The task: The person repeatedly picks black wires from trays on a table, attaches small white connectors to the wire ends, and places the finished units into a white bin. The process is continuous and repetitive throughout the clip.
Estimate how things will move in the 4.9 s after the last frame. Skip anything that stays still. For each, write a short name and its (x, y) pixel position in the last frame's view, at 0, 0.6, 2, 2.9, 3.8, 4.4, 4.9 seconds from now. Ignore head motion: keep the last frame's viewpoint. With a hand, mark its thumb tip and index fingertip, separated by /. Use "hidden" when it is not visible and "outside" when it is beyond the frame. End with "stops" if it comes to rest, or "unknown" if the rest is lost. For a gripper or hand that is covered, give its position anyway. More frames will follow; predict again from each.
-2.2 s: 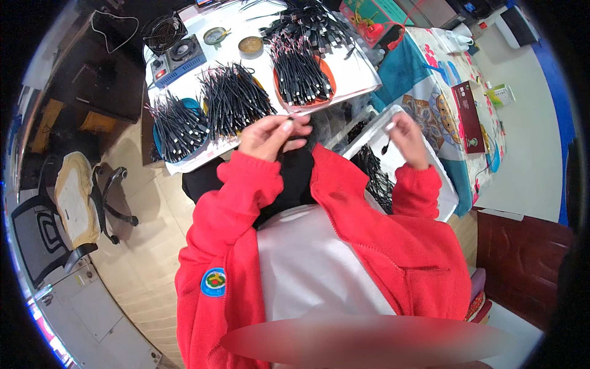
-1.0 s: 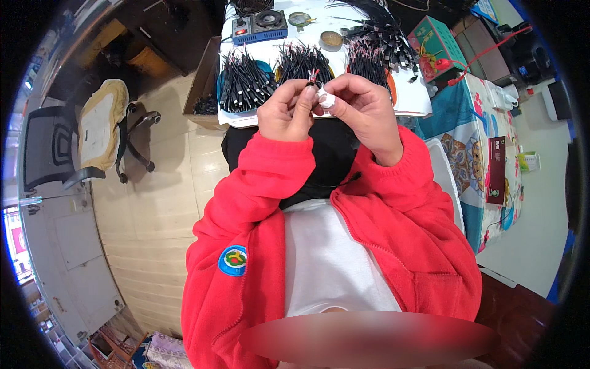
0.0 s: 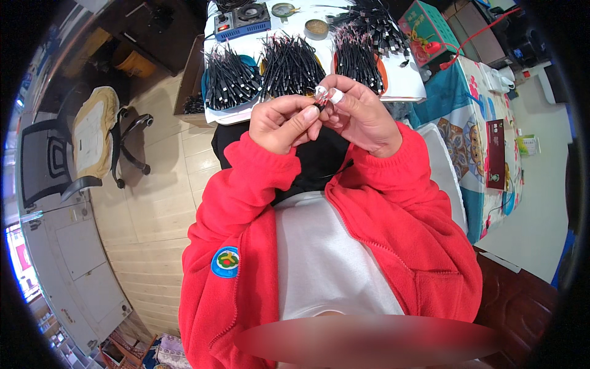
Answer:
black cable bunch with stripped ends: (319, 105) (327, 111) (326, 137) (327, 128) (327, 126) (322, 140) (316, 137)
left hand: (313, 111)/(325, 112) (320, 114)/(332, 115) (318, 140)/(323, 146) (320, 135)/(323, 133) (319, 138)/(320, 130) (311, 141)/(318, 137) (309, 137)/(317, 132)
right hand: (338, 95)/(321, 89) (335, 100)/(319, 94) (345, 136)/(340, 123) (346, 132)/(344, 119) (337, 134)/(336, 120) (343, 134)/(342, 127) (332, 136)/(330, 127)

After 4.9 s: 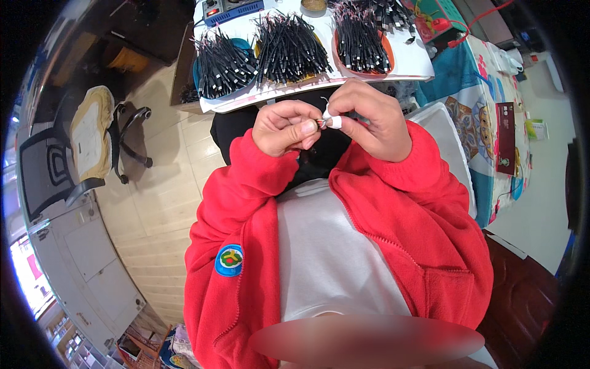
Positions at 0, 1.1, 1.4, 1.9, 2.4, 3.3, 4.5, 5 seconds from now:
black cable bunch with stripped ends: (319, 124) (328, 116) (345, 102) (345, 59) (306, 10) (312, 14) (230, 4) (231, 1)
left hand: (311, 124)/(320, 118) (315, 113)/(329, 117) (332, 100)/(348, 99) (340, 58)/(346, 56) outside (309, 12)/(307, 9) (227, 3)/(228, 1) outside
right hand: (337, 122)/(334, 113) (346, 115)/(346, 102) (358, 102)/(358, 92) (354, 57)/(356, 52) (359, 57)/(357, 54) (359, 61)/(358, 57) (344, 71)/(343, 67) (354, 75)/(354, 71)

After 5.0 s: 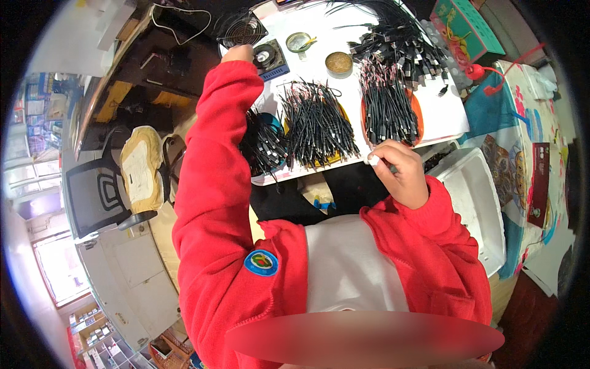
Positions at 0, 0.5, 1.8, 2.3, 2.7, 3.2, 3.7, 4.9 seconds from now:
black cable bunch with stripped ends: (256, 57) (311, 228) (437, 187) hidden hidden hidden hidden hidden
black cable bunch with stripped ends: hidden hidden hidden hidden hidden (233, 145) (268, 148) (325, 187)
left hand: (251, 58)/(248, 55) (303, 234)/(313, 194) (312, 187)/(318, 179) (256, 121)/(249, 126) (261, 114)/(253, 118) (223, 141)/(226, 135) (266, 153)/(275, 150) (319, 185)/(326, 178)
right hand: (377, 161)/(377, 157) (319, 239)/(312, 199) (425, 191)/(435, 182) (425, 180)/(430, 189) (385, 165)/(391, 168) (349, 118)/(358, 118) (344, 118)/(351, 118) (336, 191)/(332, 180)

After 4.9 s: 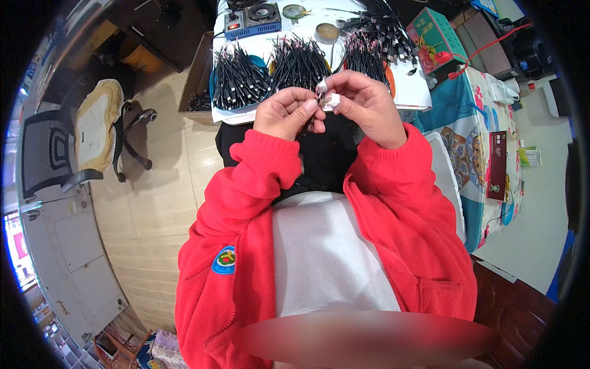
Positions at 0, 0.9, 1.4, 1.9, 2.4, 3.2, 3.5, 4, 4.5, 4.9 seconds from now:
black cable bunch with stripped ends: (318, 101) (318, 106) (320, 110) (318, 107) (318, 113) (319, 123) (307, 106) (309, 106) (311, 109) (315, 110)
left hand: (311, 102)/(316, 99) (311, 107)/(320, 105) (311, 113)/(322, 110) (312, 110)/(319, 107) (311, 115)/(319, 113) (314, 126)/(321, 119) (305, 109)/(311, 104) (305, 109)/(312, 107) (309, 111)/(316, 109) (313, 107)/(321, 104)
right hand: (333, 99)/(328, 92) (328, 104)/(326, 100) (329, 107)/(327, 103) (331, 112)/(331, 103) (327, 113)/(325, 103) (326, 112)/(318, 106) (358, 66)/(339, 51) (343, 65)/(336, 66) (378, 65)/(371, 59) (391, 61)/(384, 50)

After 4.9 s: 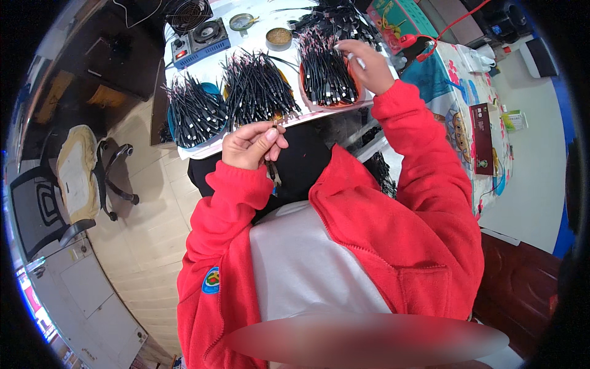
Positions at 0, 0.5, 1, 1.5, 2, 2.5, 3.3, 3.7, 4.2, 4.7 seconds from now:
black cable bunch with stripped ends: (275, 134) (276, 132) (272, 129) (273, 132) (278, 133) (259, 114) (219, 101) (238, 109) (258, 131) (261, 131)
left hand: (272, 132)/(280, 126) (271, 129)/(278, 123) (267, 114)/(273, 105) (269, 129)/(275, 119) (272, 137)/(281, 131) (257, 122)/(267, 119) (213, 103)/(224, 105) (232, 112)/(243, 114) (253, 135)/(264, 135) (254, 136)/(267, 136)
right hand: (351, 56)/(341, 46) (330, 61)/(337, 63) (297, 131)/(298, 133) (296, 120)/(293, 109) (286, 124)/(280, 124) (263, 99)/(257, 103) outside (363, 20)/(371, 23) (359, 22)/(363, 28) (360, 17)/(364, 19)

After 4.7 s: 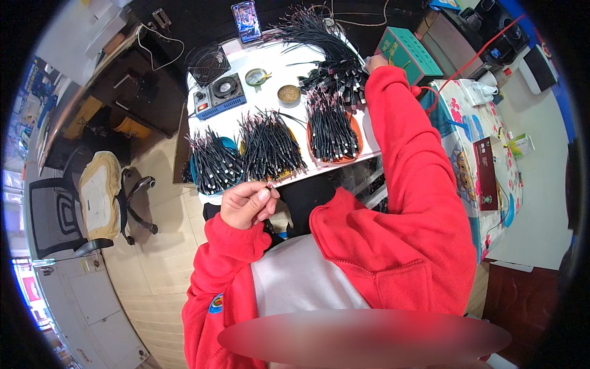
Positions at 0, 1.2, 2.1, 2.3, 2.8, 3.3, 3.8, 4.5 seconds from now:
black cable bunch with stripped ends: (268, 188) (239, 202) (291, 172) (294, 173) (290, 184) (295, 204) (296, 195) (301, 207)
left hand: (263, 192)/(273, 193) (235, 206)/(245, 200) (285, 173)/(294, 174) (287, 174)/(298, 175) (284, 189)/(293, 186) (289, 208)/(298, 204) (291, 200)/(300, 194) (296, 212)/(303, 213)
right hand: (366, 64)/(370, 65) (270, 198)/(263, 191) (303, 170)/(299, 162) (303, 174)/(302, 163) (304, 180)/(304, 176) (300, 194)/(294, 185) (298, 187)/(294, 182) (304, 202)/(305, 206)

